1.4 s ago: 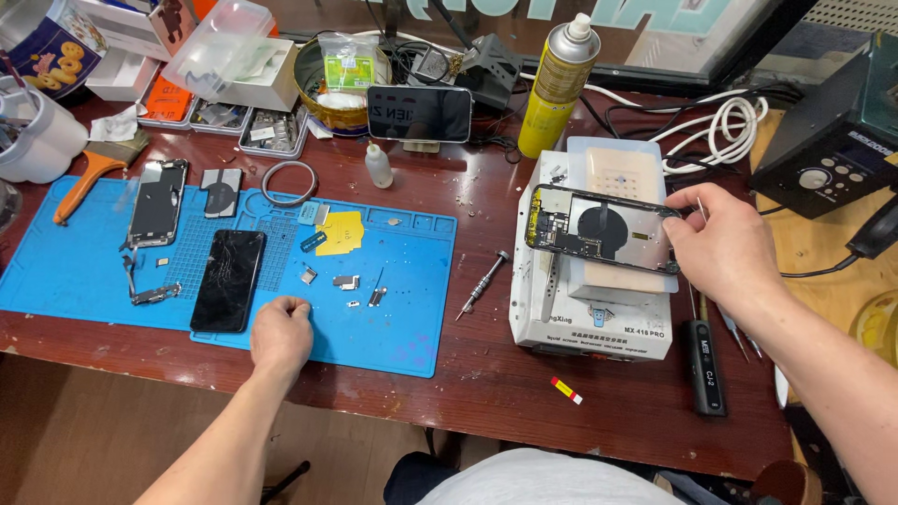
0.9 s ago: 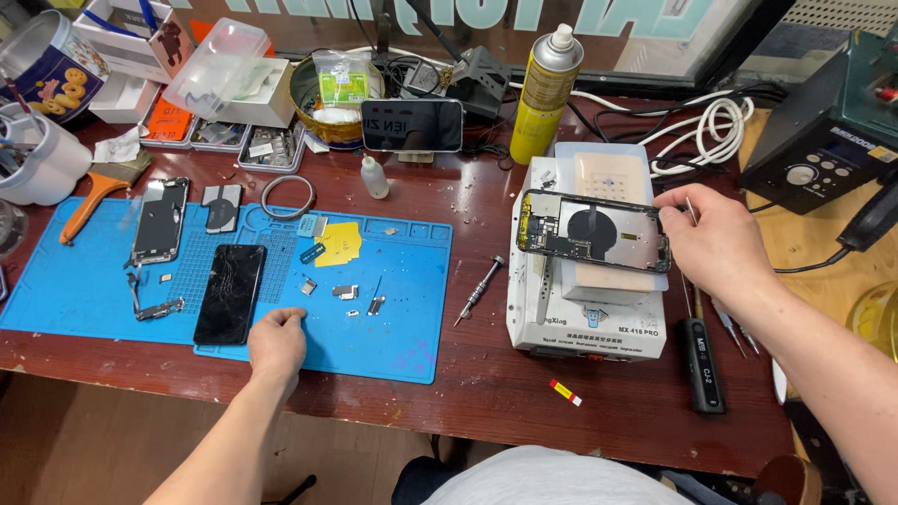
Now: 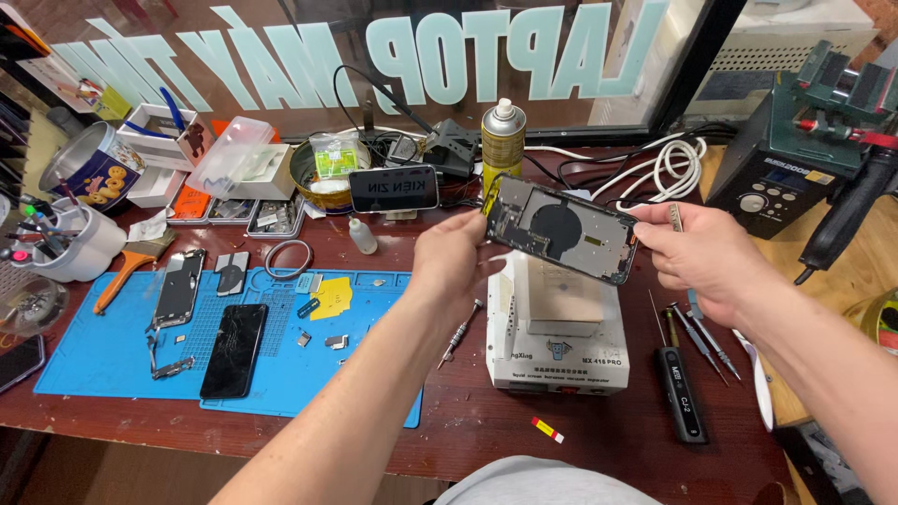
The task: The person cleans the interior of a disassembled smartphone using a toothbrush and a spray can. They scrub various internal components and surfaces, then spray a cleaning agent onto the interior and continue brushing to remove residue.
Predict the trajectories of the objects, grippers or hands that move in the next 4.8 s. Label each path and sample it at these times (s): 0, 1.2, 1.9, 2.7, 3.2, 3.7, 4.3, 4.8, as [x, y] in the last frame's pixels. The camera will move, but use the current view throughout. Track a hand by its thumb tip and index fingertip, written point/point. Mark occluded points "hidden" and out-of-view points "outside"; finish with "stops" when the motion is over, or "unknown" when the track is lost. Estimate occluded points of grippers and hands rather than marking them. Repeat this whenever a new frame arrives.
opened smartphone housing: [560, 230] [501, 210] [516, 201] [565, 169] [588, 163] [593, 167] [575, 158] [597, 152]
white and purple toothbrush: [758, 376] [758, 376] [764, 366] [685, 242] [829, 225] [722, 262] [696, 259] [751, 246]
thin flat metal pry tool: [675, 219] [655, 288] hidden hidden hidden hidden hidden hidden
left hand: [487, 214]/[500, 212] [439, 183]/[527, 185] [456, 173]/[544, 171] [512, 122]/[597, 143] [524, 121]/[615, 145] [543, 118]/[623, 152] [512, 116]/[623, 131] [569, 110]/[621, 149]
right hand: [639, 231]/[628, 223] [668, 249]/[666, 240] [735, 330]/[750, 312] [656, 259]/[647, 222] [719, 218]/[724, 198] [676, 259]/[677, 265] [674, 279]/[652, 214] [710, 271]/[699, 215]

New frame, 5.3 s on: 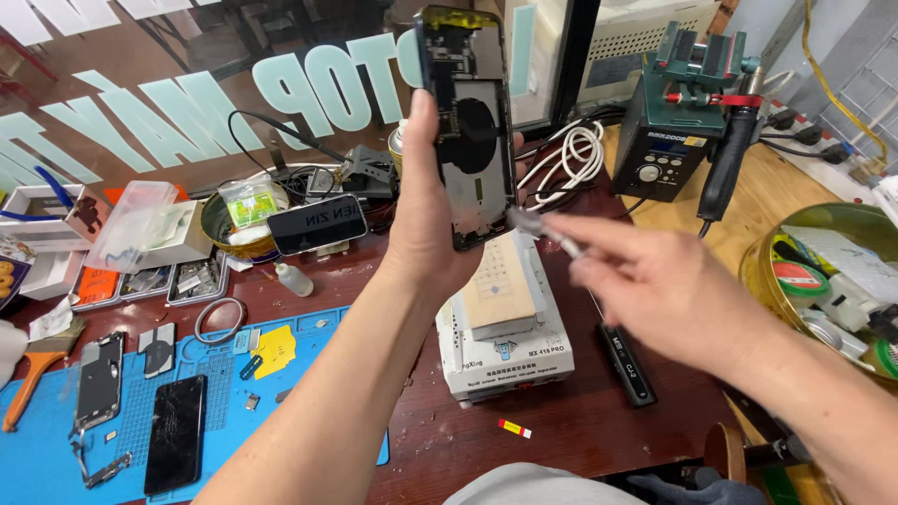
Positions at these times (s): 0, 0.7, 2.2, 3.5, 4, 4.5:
opened smartphone housing: [470, 130] [464, 128] [450, 123] [475, 175] [459, 155] [472, 130]
white and purple toothbrush: [581, 257] [639, 235] [623, 271] [631, 261] [625, 268] [594, 265]
left hand: [414, 100]/[504, 121] [388, 105]/[503, 105] [364, 100]/[482, 92] [415, 157]/[489, 132] [377, 119]/[490, 111] [387, 79]/[511, 92]
right hand: [567, 269]/[539, 213] [632, 263]/[606, 205] [604, 252]/[569, 192] [627, 225]/[590, 181] [614, 244]/[574, 200] [595, 275]/[560, 229]

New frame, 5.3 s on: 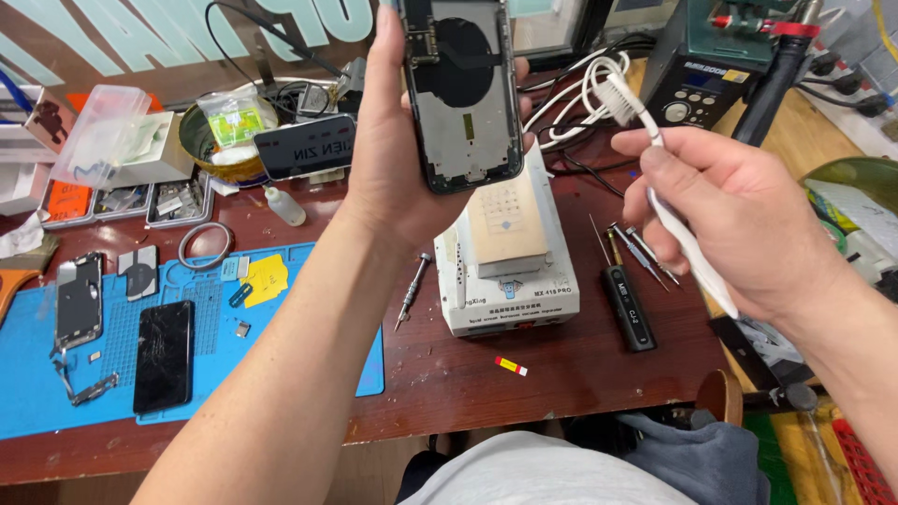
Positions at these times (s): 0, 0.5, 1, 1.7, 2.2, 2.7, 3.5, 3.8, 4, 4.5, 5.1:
opened smartphone housing: [462, 70] [437, 125] [504, 125] [514, 52] [516, 131] [498, 133] [517, 130] [503, 146] [503, 152] [504, 192] [499, 192]
white and purple toothbrush: [669, 202] [616, 207] [618, 195] [630, 130] [595, 193] [583, 194] [593, 199] [599, 208] [607, 217] [576, 236] [577, 240]
left hand: [375, 11]/[495, 40] [369, 100]/[432, 93] [434, 88]/[486, 89] [404, 18]/[474, 16] [476, 178]/[486, 172] [471, 192]/[470, 177] [478, 182]/[482, 171] [474, 198]/[477, 190] [473, 203]/[476, 195] [479, 223]/[477, 220] [504, 260]/[477, 211]
right hand: [653, 159]/[617, 150] [585, 175]/[565, 170] [578, 180]/[567, 161] [592, 148]/[586, 122] [565, 180]/[566, 170] [550, 192]/[548, 177] [559, 194]/[558, 182] [580, 182]/[561, 192] [597, 183]/[567, 201] [580, 239]/[567, 225] [578, 245]/[566, 229]

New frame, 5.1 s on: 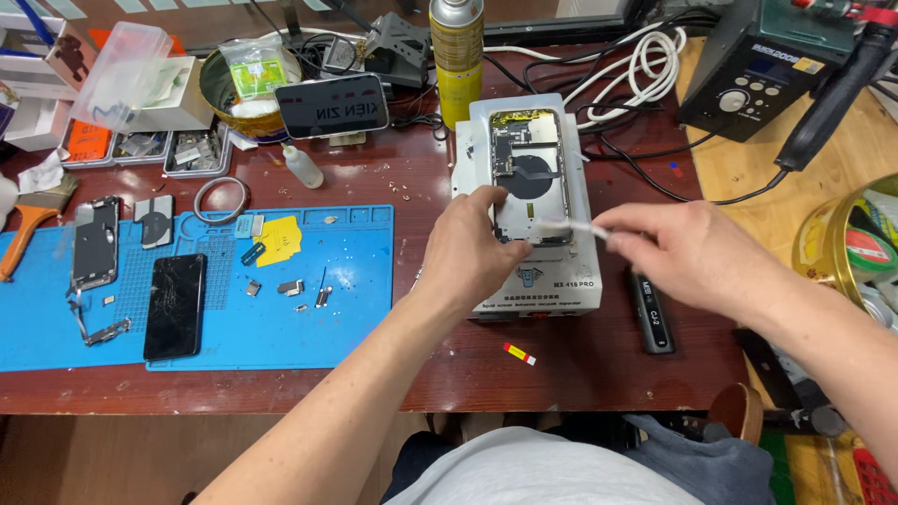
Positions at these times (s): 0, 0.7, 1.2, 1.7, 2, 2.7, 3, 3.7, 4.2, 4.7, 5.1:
white and purple toothbrush: [609, 236] [618, 221] [640, 216] [639, 220] [651, 201] [623, 228] [641, 210] [644, 214] [642, 216] [653, 209] [653, 207]
left hand: [526, 249]/[503, 193] [530, 249]/[495, 177] [530, 252]/[494, 181] [531, 253]/[495, 183] [526, 251]/[495, 184] [504, 161]/[488, 173] [451, 73]/[482, 138] [393, 122]/[392, 134] [429, 276]/[426, 263] [417, 251]/[431, 231] [418, 230]/[415, 230]
right hand: [610, 241]/[598, 222] [612, 232]/[613, 221] [626, 231]/[626, 217] [632, 224]/[633, 215] [634, 214]/[639, 204] [621, 233]/[621, 226] [640, 214]/[640, 209] [647, 219]/[638, 206] [646, 223]/[636, 211] [652, 216]/[645, 206] [651, 213]/[643, 205]

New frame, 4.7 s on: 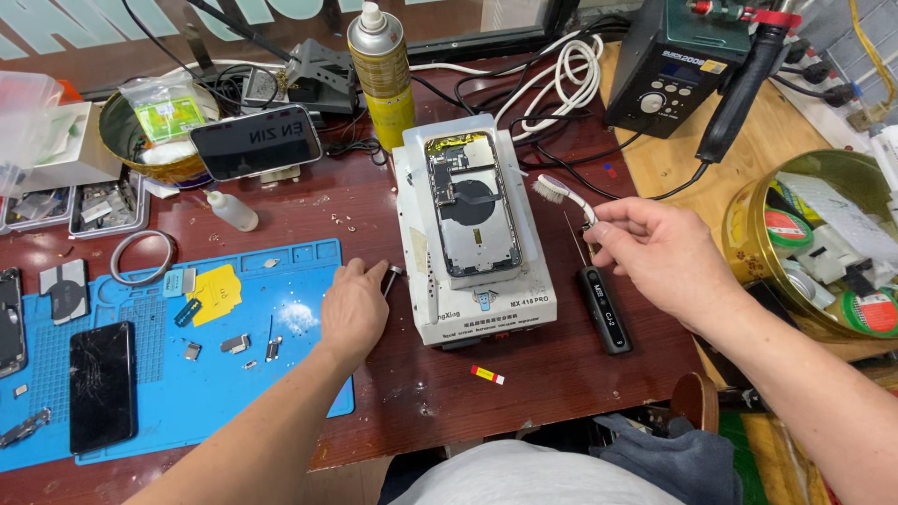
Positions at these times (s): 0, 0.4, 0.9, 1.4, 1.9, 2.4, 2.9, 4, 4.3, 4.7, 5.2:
white and purple toothbrush: [595, 224] [595, 222] [594, 222] [600, 222] [592, 227] [595, 232] [586, 233] [537, 280] [545, 255] [551, 263] [552, 219]
left hand: [370, 287]/[382, 263] [368, 264]/[366, 263] [373, 266]/[371, 261] [363, 233]/[363, 238] [390, 210]/[380, 198] [401, 212]/[399, 194] [371, 218]/[368, 208] [450, 297]/[409, 214] [480, 295]/[432, 215] [467, 297]/[442, 212] [489, 280]/[487, 258]
right hand: [595, 232]/[587, 222] [594, 228]/[585, 220] [597, 230]/[589, 220] [602, 232]/[592, 222] [594, 237]/[585, 226] [599, 239]/[588, 230] [592, 243]/[582, 232] [541, 292]/[528, 261] [553, 266]/[533, 243] [556, 263]/[538, 240] [540, 234]/[541, 226]

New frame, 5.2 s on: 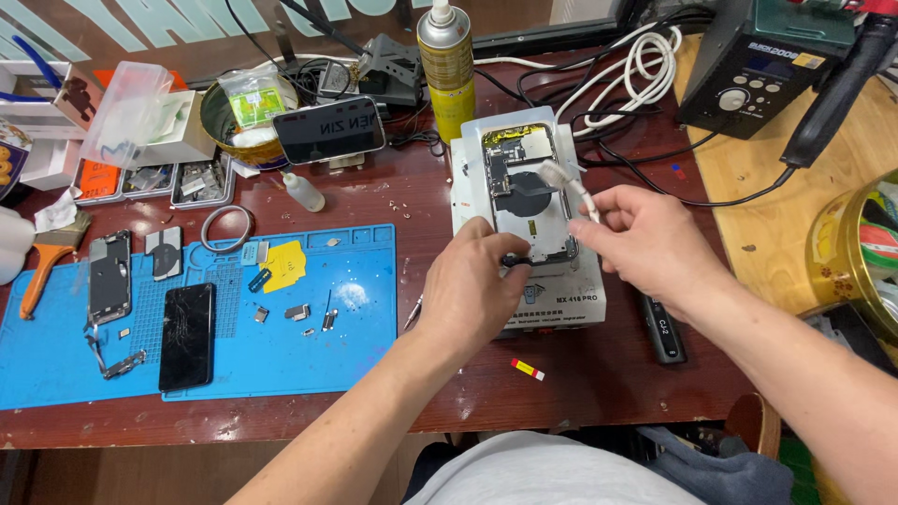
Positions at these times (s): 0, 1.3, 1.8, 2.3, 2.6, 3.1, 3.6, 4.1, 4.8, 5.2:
opened smartphone housing: [529, 194] [531, 192] [528, 179] [569, 16] outside outside outside [536, 21] outside outside
white and purple toothbrush: [593, 216] [591, 208] [605, 179] [765, 68] [784, 53] [733, 54] [725, 65] [674, 70] [694, 58] [704, 52]
left hand: [523, 271]/[523, 251] [482, 236]/[487, 243] [499, 226]/[494, 220] [416, 13]/[537, 18] [400, 12]/[524, 13] [365, 5]/outside [357, 30]/outside [374, 18]/[492, 11] [307, 16]/outside outside
right hand: [580, 230]/[582, 223] [566, 230]/[573, 225] [575, 202]/[585, 195] [649, 99]/[673, 67] [654, 72]/[687, 34] [601, 78]/[631, 51] [609, 94]/[636, 69] [573, 99]/[591, 73] [576, 97]/[604, 68] [587, 71]/[623, 40]

